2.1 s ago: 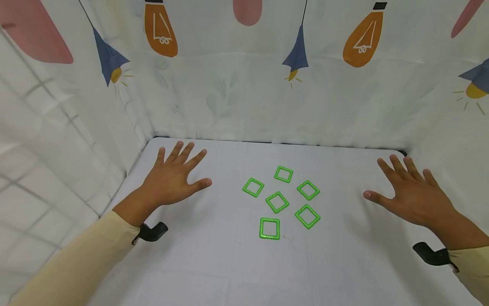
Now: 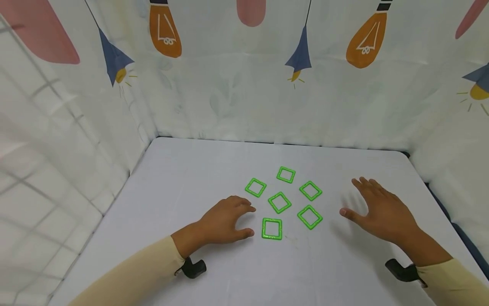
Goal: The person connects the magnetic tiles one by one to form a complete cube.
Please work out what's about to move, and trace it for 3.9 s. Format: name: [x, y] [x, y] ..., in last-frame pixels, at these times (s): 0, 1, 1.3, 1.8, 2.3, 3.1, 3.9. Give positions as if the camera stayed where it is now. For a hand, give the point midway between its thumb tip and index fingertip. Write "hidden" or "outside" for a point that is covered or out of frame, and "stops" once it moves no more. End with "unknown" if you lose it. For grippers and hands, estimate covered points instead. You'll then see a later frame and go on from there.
left hand: [247, 224] [256, 229] [257, 229] [257, 232] [257, 235] stops
right hand: [343, 198] [327, 209] [322, 212] [314, 217] [309, 221] [308, 222] [307, 216]

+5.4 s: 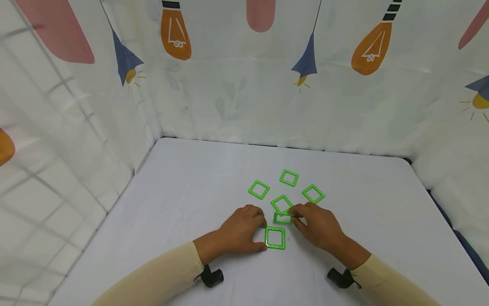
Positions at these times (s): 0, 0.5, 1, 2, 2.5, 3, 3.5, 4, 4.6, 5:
green square magnetic tile: [284, 218] [280, 219] [277, 221] [277, 223] [276, 224] [275, 227] stops
right hand: [284, 221] [280, 222] [278, 224] [277, 225] [276, 225] [273, 224] [268, 223] [267, 221] [280, 208] [280, 208]

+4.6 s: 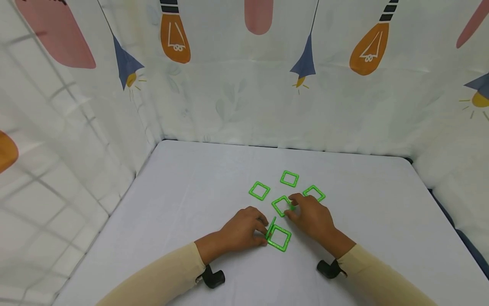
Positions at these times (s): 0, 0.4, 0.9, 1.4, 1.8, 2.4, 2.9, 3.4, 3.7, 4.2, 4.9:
green square magnetic tile: [283, 206] [283, 206] [283, 206] [283, 204] [284, 204] [287, 206] [288, 210] [287, 214] [287, 217] [284, 220] [283, 223]
right hand: [281, 209] [280, 208] [280, 209] [280, 209] [281, 207] [285, 208] [288, 211] [287, 216] [286, 219] [284, 223] [283, 227]

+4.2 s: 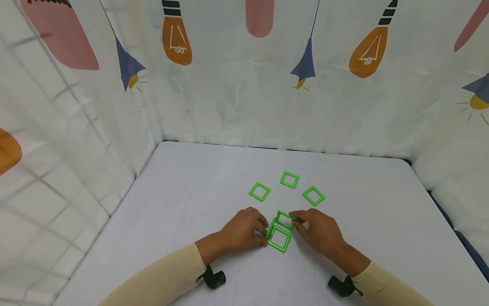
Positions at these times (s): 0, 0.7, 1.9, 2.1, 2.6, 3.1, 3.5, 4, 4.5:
green square magnetic tile: [271, 229] [272, 229] [271, 229] [271, 229] [271, 230] [271, 232] [272, 238] [274, 245] [275, 245]
green square magnetic tile: [285, 220] [283, 224] [283, 225] [283, 225] [282, 223] [281, 223] [277, 226] [272, 230] [271, 230]
right hand: [285, 224] [283, 228] [283, 226] [284, 226] [282, 227] [281, 227] [281, 225] [275, 223] [276, 221]

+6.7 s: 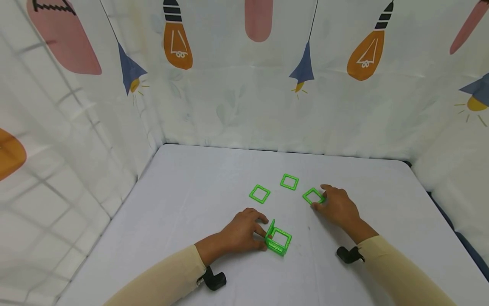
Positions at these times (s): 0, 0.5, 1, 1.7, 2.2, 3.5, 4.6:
green square magnetic tile: [314, 197] [313, 196] [311, 198] [309, 201] [303, 205] [290, 218] [285, 225]
right hand: [312, 197] [310, 199] [310, 198] [309, 201] [303, 207] [289, 221] [284, 227]

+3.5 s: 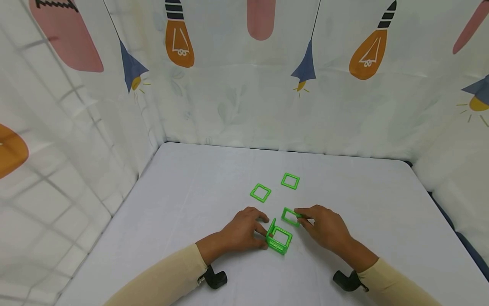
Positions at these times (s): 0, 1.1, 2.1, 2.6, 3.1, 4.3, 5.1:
green square magnetic tile: [291, 217] [286, 224] [285, 226] [284, 227] [284, 227] [281, 224] [276, 220]
left hand: [260, 245] [260, 245] [260, 245] [260, 245] [260, 245] [257, 240] [255, 227]
right hand: [290, 220] [285, 226] [283, 229] [283, 230] [283, 229] [282, 233] [277, 230]

